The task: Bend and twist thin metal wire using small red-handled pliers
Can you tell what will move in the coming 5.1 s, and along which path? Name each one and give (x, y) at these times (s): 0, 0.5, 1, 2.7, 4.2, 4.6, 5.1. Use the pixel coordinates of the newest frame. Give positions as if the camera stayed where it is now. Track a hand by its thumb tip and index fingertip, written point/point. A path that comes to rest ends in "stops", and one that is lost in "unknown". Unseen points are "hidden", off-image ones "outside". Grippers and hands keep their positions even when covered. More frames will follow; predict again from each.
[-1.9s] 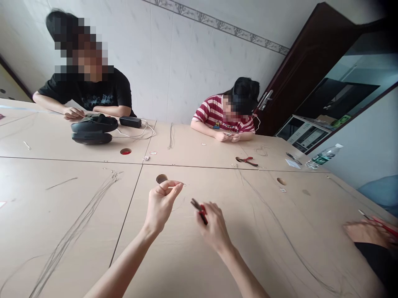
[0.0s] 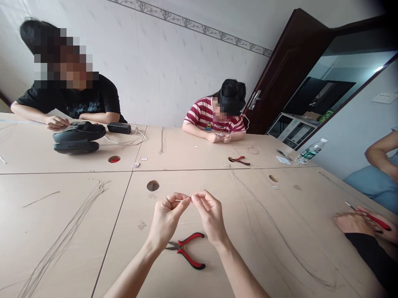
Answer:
thin metal wire: (188, 197) (190, 194) (191, 195) (204, 192) (197, 191) (198, 192) (200, 195)
left hand: (190, 197)/(187, 206) (192, 192)/(188, 200) (192, 193)/(190, 201) (172, 193)/(178, 192) (198, 188)/(198, 192) (199, 191)/(200, 194) (200, 195)/(200, 195)
right hand: (194, 196)/(192, 202) (195, 195)/(193, 197) (193, 197)/(193, 200) (212, 190)/(206, 196) (198, 192)/(196, 202) (201, 193)/(197, 201) (203, 197)/(198, 202)

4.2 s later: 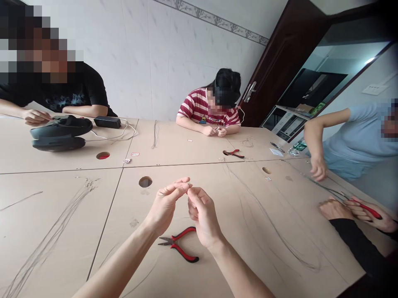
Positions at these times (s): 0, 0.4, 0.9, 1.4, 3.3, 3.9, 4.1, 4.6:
thin metal wire: (188, 187) (190, 189) (191, 192) (203, 193) (257, 235) (243, 213) (253, 201) (256, 203)
left hand: (189, 185)/(189, 188) (190, 188)/(191, 191) (191, 192)/(192, 192) (202, 195)/(204, 201) (179, 203)/(181, 201) (178, 205)/(182, 205) stops
right hand: (189, 189)/(188, 199) (192, 190)/(189, 197) (194, 193)/(190, 198) (207, 193)/(204, 200) (299, 219)/(301, 226) (227, 163)/(231, 161) (224, 159)/(227, 158) (223, 158)/(228, 156)

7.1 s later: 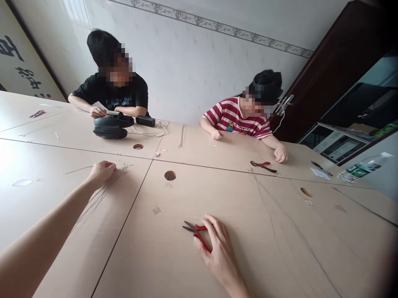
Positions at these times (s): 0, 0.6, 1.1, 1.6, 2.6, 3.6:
thin metal wire: hidden hidden hidden (46, 216) (93, 230) (171, 218)
left hand: (119, 166)/(115, 167) (119, 164)/(117, 165) (121, 165)/(119, 165) (103, 153)/(103, 156) (142, 182)/(138, 182) (180, 210)/(175, 217)
right hand: (200, 237)/(201, 222) (199, 237)/(201, 221) (199, 238)/(201, 222) (199, 237)/(206, 215) (189, 218)/(187, 210) (172, 222)/(166, 210)

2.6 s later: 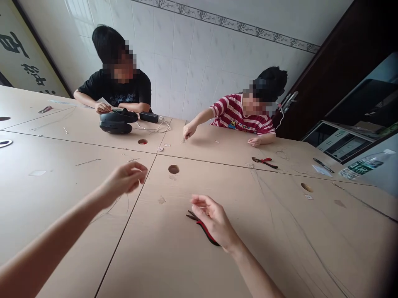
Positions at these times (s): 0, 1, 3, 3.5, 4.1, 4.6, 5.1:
thin metal wire: (106, 214) (177, 203) (175, 214) (184, 239) (201, 187) (209, 167) (209, 163)
left hand: (149, 173)/(145, 173) (185, 196)/(180, 202) unknown
right hand: (193, 205)/(190, 200) (178, 206)/(172, 196) (227, 181)/(227, 186) (226, 181)/(225, 185) (204, 186)/(202, 192) (211, 170)/(210, 171) (205, 172)/(210, 160)

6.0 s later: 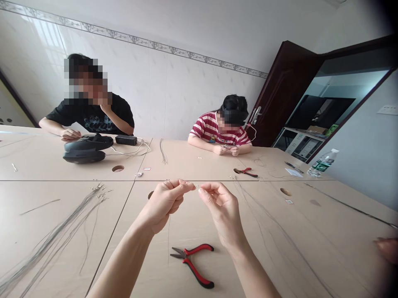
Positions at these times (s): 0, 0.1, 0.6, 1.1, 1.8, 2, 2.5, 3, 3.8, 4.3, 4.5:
thin metal wire: (194, 187) (194, 188) (198, 190) (199, 192) (198, 193) (197, 193) (195, 193) (193, 195) (195, 198) stops
left hand: (194, 186)/(185, 194) (195, 186)/(185, 195) (192, 184)/(194, 194) (198, 194)/(198, 196) (194, 190)/(189, 202) (195, 189)/(189, 203) (192, 188)/(187, 204) (190, 188)/(185, 201) (192, 201)/(194, 197) (197, 201)/(194, 208) (192, 197)/(191, 204)
right hand: (201, 189)/(201, 191) (201, 190)/(201, 191) (202, 190)/(200, 195) (203, 190)/(202, 197) (206, 189)/(204, 196) (201, 197)/(199, 193) (202, 196)/(200, 203) (201, 198)/(199, 205) (201, 198)/(200, 206) stops

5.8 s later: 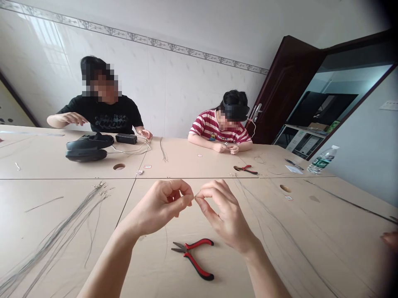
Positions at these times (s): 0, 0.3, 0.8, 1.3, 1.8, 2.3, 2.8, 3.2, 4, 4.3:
thin metal wire: (194, 196) (195, 196) (193, 196) (193, 195) (192, 196) (193, 197) (194, 197) (193, 196) (195, 195) (182, 202)
left hand: (190, 197)/(190, 205) (191, 197)/(189, 203) (187, 198)/(185, 202) (184, 200)/(183, 205) (188, 198)/(188, 197) (186, 200)/(185, 205) (190, 198)/(188, 205) (190, 198)/(190, 196) (192, 195)/(188, 203) (175, 171)/(185, 171)

